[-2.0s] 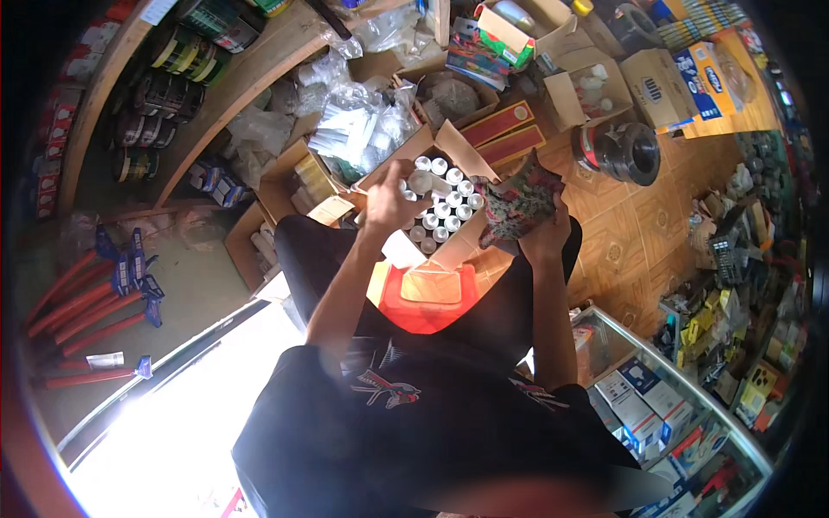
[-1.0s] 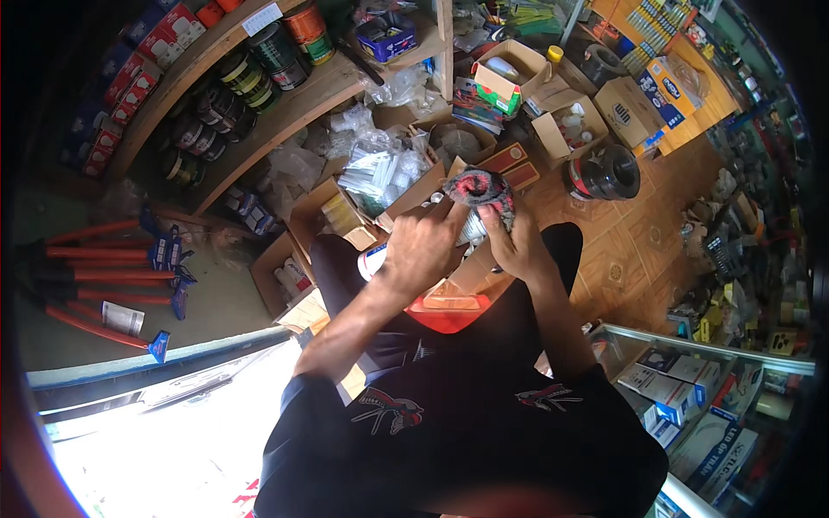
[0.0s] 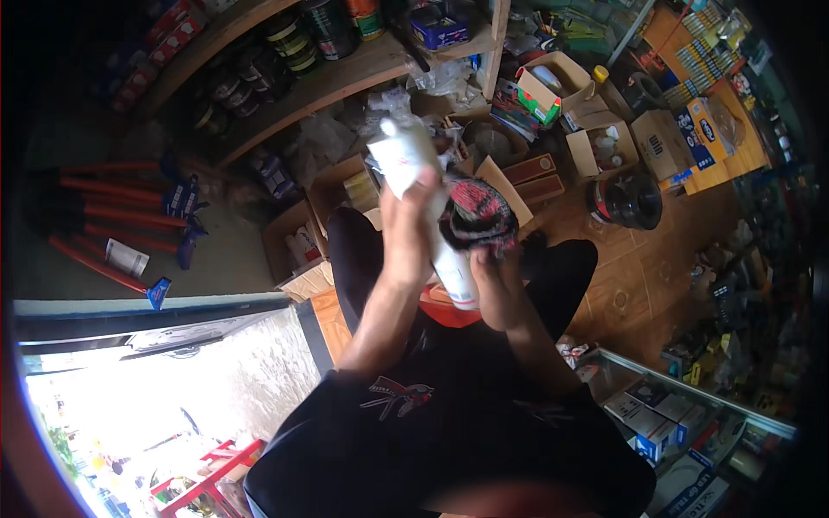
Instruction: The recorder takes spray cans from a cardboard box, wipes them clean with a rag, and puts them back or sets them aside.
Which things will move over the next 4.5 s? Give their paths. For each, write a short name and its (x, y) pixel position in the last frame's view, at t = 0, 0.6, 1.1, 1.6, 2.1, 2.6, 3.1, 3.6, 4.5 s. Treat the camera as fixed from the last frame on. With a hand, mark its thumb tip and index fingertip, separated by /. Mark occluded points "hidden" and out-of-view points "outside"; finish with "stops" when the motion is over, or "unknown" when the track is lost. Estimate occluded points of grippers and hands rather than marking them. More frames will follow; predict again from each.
patterned red and green rag: (478, 215) (472, 150) (458, 212) (434, 267) (425, 215) (464, 209) (559, 244) (565, 238) (565, 234)
white labelled tube can: (425, 215) (458, 224) (448, 209) (397, 200) (410, 218) (439, 201) (467, 181) (471, 197) hidden
left hand: (435, 179)/(441, 159) (444, 216)/(437, 170) (440, 198)/(449, 173) (384, 180)/(387, 156) (393, 200)/(417, 187) (440, 182)/(445, 180) (479, 183)/(463, 172) (483, 203)/(469, 190) (475, 230)/(474, 215)
right hand: (486, 240)/(469, 218) (474, 175)/(469, 137) (457, 231)/(464, 186) (439, 262)/(443, 219) (441, 226)/(426, 213) (466, 220)/(448, 221) (578, 228)/(573, 223) (600, 235)/(590, 223) (597, 230)/(588, 220)

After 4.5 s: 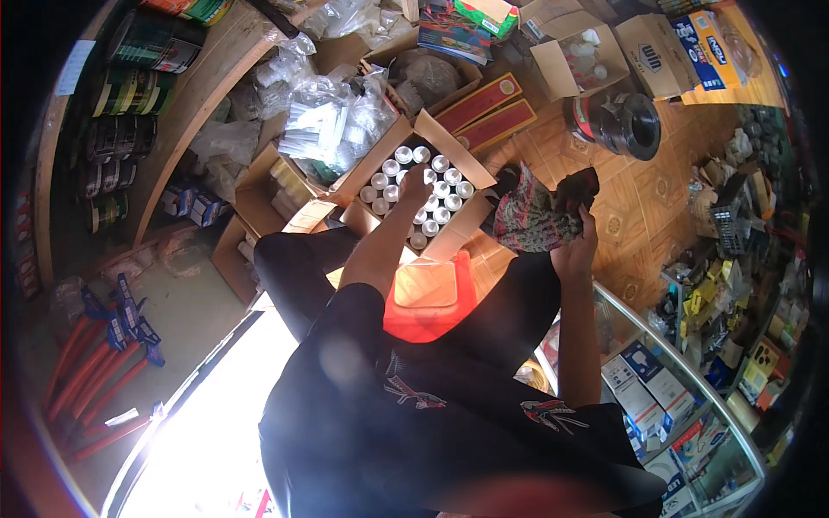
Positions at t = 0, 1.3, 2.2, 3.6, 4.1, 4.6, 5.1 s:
patterned red and green rag: (541, 211) (457, 185) (445, 305) (378, 364) (405, 310) (391, 266) (427, 314)
white labelled tube can: (429, 176) (436, 278) (409, 311) (301, 286) (355, 288) (380, 263) (357, 252)
left hand: (430, 187)/(425, 168) (427, 250)/(426, 236) (398, 329)/(384, 290) (297, 308)/(310, 257) (338, 316)/(337, 267) (341, 315)/(348, 237) (322, 215)/(334, 194)
right hand: (584, 205)/(572, 190) (470, 201)/(438, 189) (459, 292)/(428, 272) (354, 375)/(347, 337) (386, 312)/(384, 254) (382, 272)/(402, 217) (411, 307)/(410, 271)

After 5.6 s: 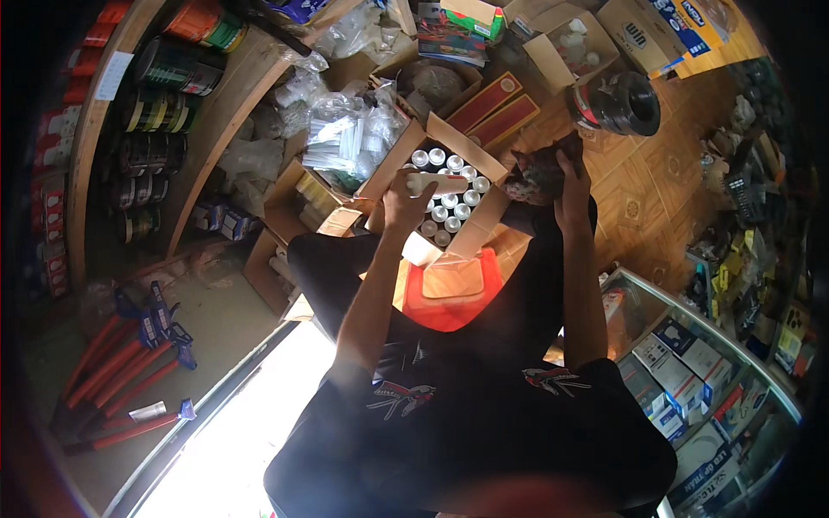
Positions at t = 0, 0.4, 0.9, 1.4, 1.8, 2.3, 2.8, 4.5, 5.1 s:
patterned red and green rag: (539, 174) (534, 175) (534, 174) (535, 174) (536, 175) (535, 174) (526, 172) (430, 357) (436, 192)
white labelled tube can: hidden hidden hidden hidden (467, 173) (465, 174) (456, 172) (420, 365) (423, 281)
left hand: (434, 186)/(413, 171) (452, 183)/(436, 167) (455, 185)/(441, 166) (454, 182)/(439, 166) (462, 180)/(448, 166) (465, 185)/(461, 174) (463, 175)/(460, 170) (418, 345)/(433, 320) (424, 305)/(406, 259)
right hand: (560, 154)/(557, 145) (553, 157)/(549, 148) (556, 156)/(551, 148) (556, 158)/(550, 148) (558, 159)/(551, 149) (561, 158)/(548, 148) (562, 156)/(544, 146) (422, 327)/(389, 317) (451, 252)/(419, 207)

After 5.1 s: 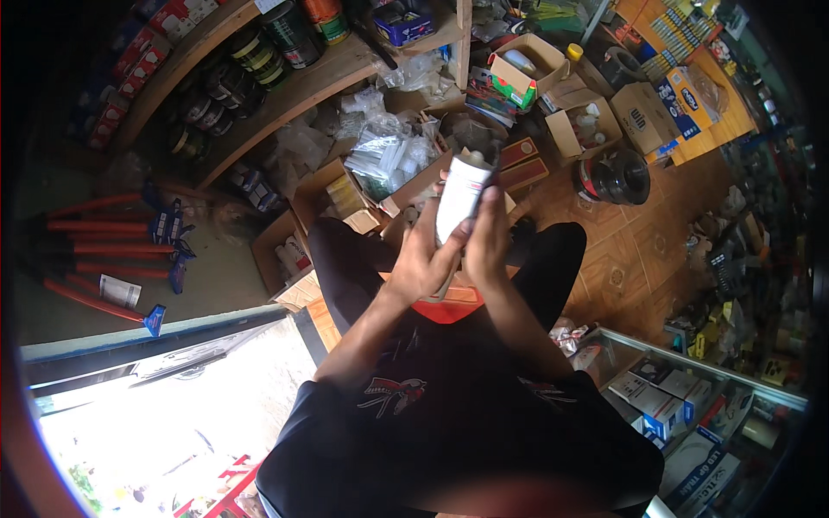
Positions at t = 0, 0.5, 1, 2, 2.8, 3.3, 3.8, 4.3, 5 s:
patterned red and green rag: (479, 155) (421, 204) (416, 230) hidden (541, 240) (549, 244) (549, 246) (549, 243) (523, 218)
white labelled tube can: (456, 215) (406, 202) (402, 190) (419, 219) (438, 187) (466, 195) (479, 216) hidden hidden
white labelled tube can: (488, 218) (488, 218) (488, 218) (488, 218) (488, 218) (488, 218) (488, 218) (487, 219) (487, 193)
left hand: (455, 227)/(445, 200) (416, 213)/(412, 189) (401, 190)/(399, 177) (421, 208)/(417, 177) (445, 182)/(426, 165) (480, 195)/(463, 185) (481, 222)/(479, 209) (488, 231)/(490, 225) (481, 209)/(488, 195)
right hand: (483, 192)/(461, 171) (427, 221)/(431, 182) (423, 230)/(431, 189) (448, 205)/(431, 193) (567, 217)/(558, 219) (588, 234)/(581, 233) (584, 236)/(580, 236) (582, 231)/(578, 233) (508, 224)/(531, 184)

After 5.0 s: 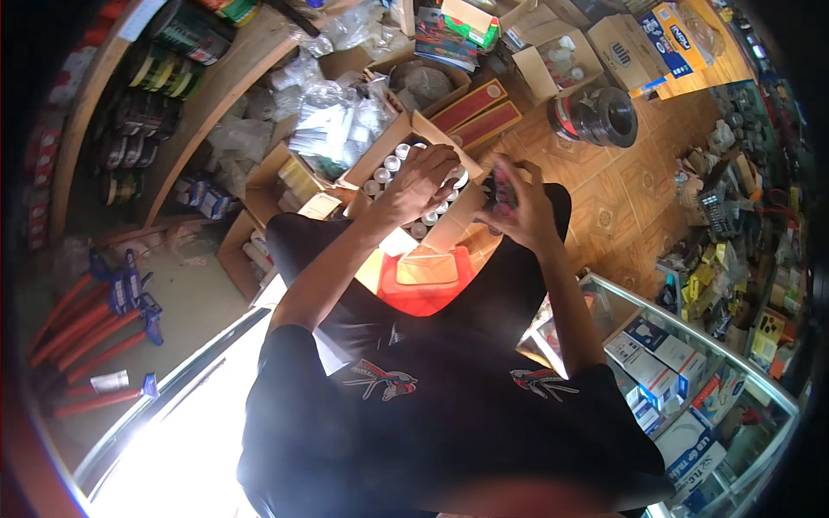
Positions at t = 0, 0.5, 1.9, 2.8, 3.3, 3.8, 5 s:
patterned red and green rag: (503, 197) (390, 189) (418, 301) (348, 228) (410, 208) (368, 193) (336, 216)
white labelled tube can: (456, 177) (400, 232) hidden (447, 283) (424, 273) (409, 270) (449, 170)
left hand: (451, 186)/(457, 169) (387, 269)/(326, 195) (403, 291)/(426, 249) (357, 247)/(353, 200) (439, 254)/(431, 185) (400, 211)/(376, 155) (309, 204)/(308, 193)
right hand: (485, 205)/(509, 155) (388, 232)/(400, 189) (417, 274)/(430, 235) (425, 279)/(438, 227) (483, 198)/(433, 163) (423, 210)/(420, 160) (451, 181)/(450, 154)

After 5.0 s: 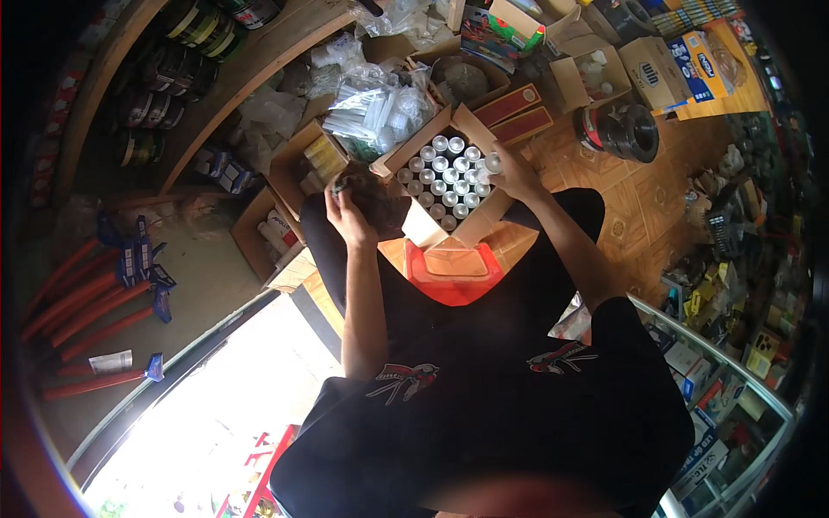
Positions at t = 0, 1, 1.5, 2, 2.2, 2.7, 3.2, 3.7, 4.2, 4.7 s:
patterned red and green rag: (374, 201) (386, 196) (387, 198) (391, 196) (390, 198) (397, 194) (397, 198) (402, 195) (403, 194) (483, 201)
white labelled tube can: hidden hidden hidden hidden hidden hidden (481, 192) (482, 192) (481, 189) (515, 216)
left hand: (347, 186)/(346, 175) (367, 186)/(368, 175) (368, 186)/(370, 175) (372, 185)/(374, 173) (372, 186)/(373, 175) (378, 184)/(378, 174) (383, 188)/(383, 177) (386, 189)/(385, 177) (390, 185)/(389, 173) (507, 241)/(485, 179)
right hand: (487, 177)/(489, 151) (495, 160)/(488, 147) (499, 162)/(493, 153) (490, 154)/(487, 148) (487, 156)/(484, 147) (494, 181)/(494, 165) (491, 184)/(493, 175) (484, 193)/(487, 189) (482, 192)/(489, 188) (507, 226)/(516, 208)

